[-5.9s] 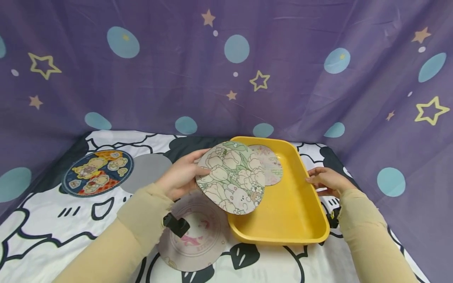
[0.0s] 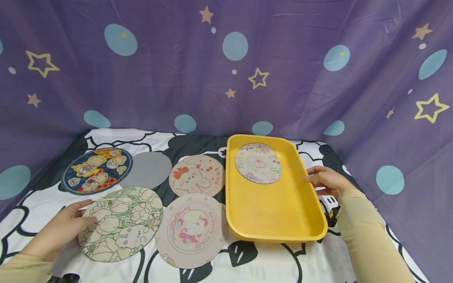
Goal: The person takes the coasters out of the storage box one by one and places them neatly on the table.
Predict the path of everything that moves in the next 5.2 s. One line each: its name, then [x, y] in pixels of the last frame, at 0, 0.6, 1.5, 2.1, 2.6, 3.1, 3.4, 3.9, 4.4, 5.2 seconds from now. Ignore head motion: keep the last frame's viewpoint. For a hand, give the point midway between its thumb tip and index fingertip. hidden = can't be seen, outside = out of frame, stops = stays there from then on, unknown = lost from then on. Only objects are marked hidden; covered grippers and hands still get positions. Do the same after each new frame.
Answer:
green tulip and bunny coaster: [121, 224] [126, 215] stops
left hand: [88, 209] [93, 191] [132, 164] [158, 152] [176, 146] [193, 140] [202, 138] [219, 135] [233, 140] [242, 149]

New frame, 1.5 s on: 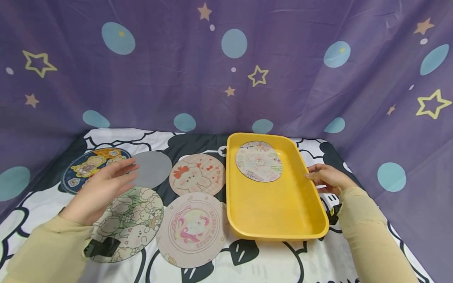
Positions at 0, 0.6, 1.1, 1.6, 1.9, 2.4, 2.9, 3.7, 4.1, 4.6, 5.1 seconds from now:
left hand: [132, 164] [158, 152] [176, 145] [192, 139] [202, 137] [219, 134] [234, 138] [242, 148] [242, 151] unknown

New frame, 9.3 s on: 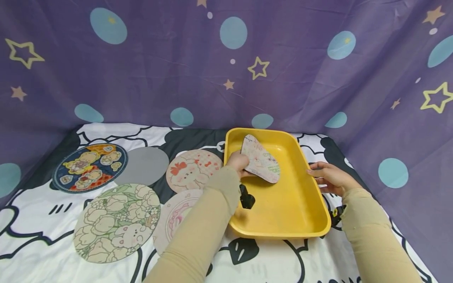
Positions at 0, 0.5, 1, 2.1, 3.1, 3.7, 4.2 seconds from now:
pastel doodle coaster: [260, 160] [257, 158] [263, 148] [267, 142] [248, 137] [231, 139] [208, 143]
left hand: [245, 157] [244, 152] [247, 146] [247, 139] [227, 134] [208, 137] [186, 144]

